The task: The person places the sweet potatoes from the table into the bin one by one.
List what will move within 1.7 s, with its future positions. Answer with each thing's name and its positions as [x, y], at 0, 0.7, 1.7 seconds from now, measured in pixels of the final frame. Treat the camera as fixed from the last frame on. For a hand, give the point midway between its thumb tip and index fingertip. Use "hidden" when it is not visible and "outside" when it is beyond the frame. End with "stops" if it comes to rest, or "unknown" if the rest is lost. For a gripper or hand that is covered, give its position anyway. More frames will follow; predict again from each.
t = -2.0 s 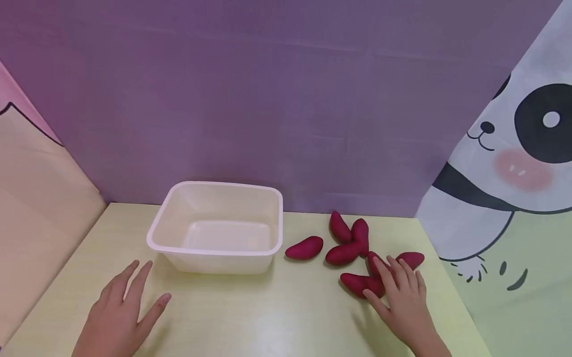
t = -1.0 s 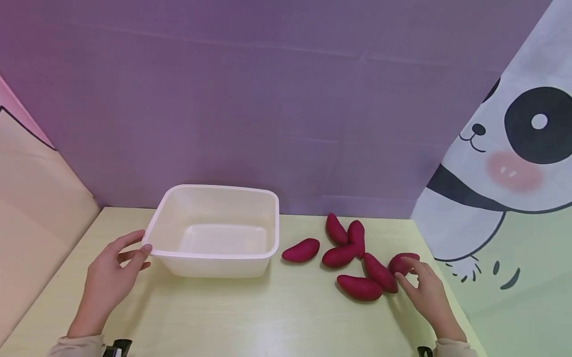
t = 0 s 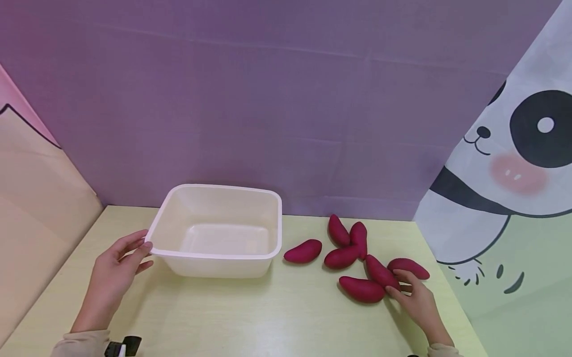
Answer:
purple sweet potato: [382, 274] [377, 258] [291, 196]
right hand: [379, 277] [374, 259] [295, 198]

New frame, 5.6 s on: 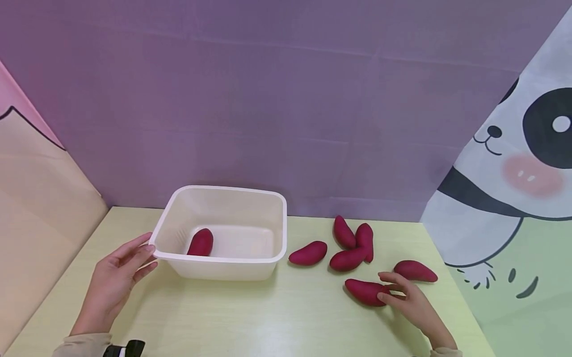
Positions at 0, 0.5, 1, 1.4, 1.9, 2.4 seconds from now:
purple sweet potato: [367, 293] [368, 293] [369, 291] [366, 287] [351, 252] [306, 212]
right hand: [367, 281] [367, 285] [368, 286] [367, 281] [352, 248] [310, 208]

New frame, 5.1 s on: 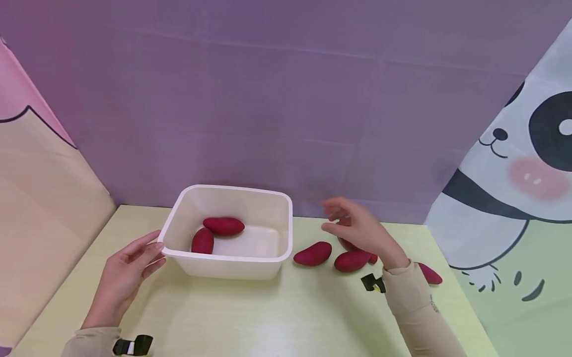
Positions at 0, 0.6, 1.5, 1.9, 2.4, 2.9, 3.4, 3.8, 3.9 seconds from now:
purple sweet potato: [423, 273] [423, 273] [419, 272] [419, 271] [418, 270] [405, 242] [363, 213] [307, 192] [291, 186]
right hand: [313, 215] [403, 246] [419, 266] [418, 270] [417, 268] [405, 242] [366, 211] [312, 188] [296, 182]

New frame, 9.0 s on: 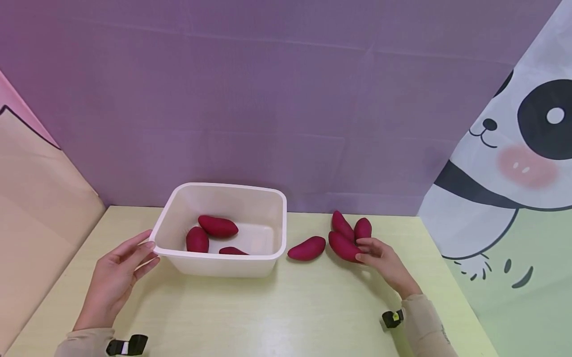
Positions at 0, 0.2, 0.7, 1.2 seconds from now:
purple sweet potato: [345, 247] [342, 237] [310, 205] [242, 181]
right hand: [346, 247] [343, 238] [313, 204] [248, 179]

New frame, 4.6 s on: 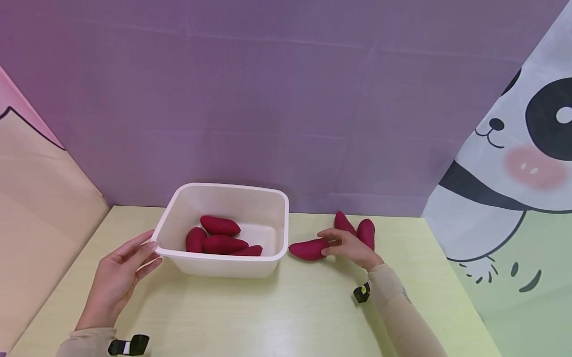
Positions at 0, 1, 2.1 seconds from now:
purple sweet potato: [309, 249] [312, 248] [298, 200]
right hand: [311, 242] [315, 241] [304, 195]

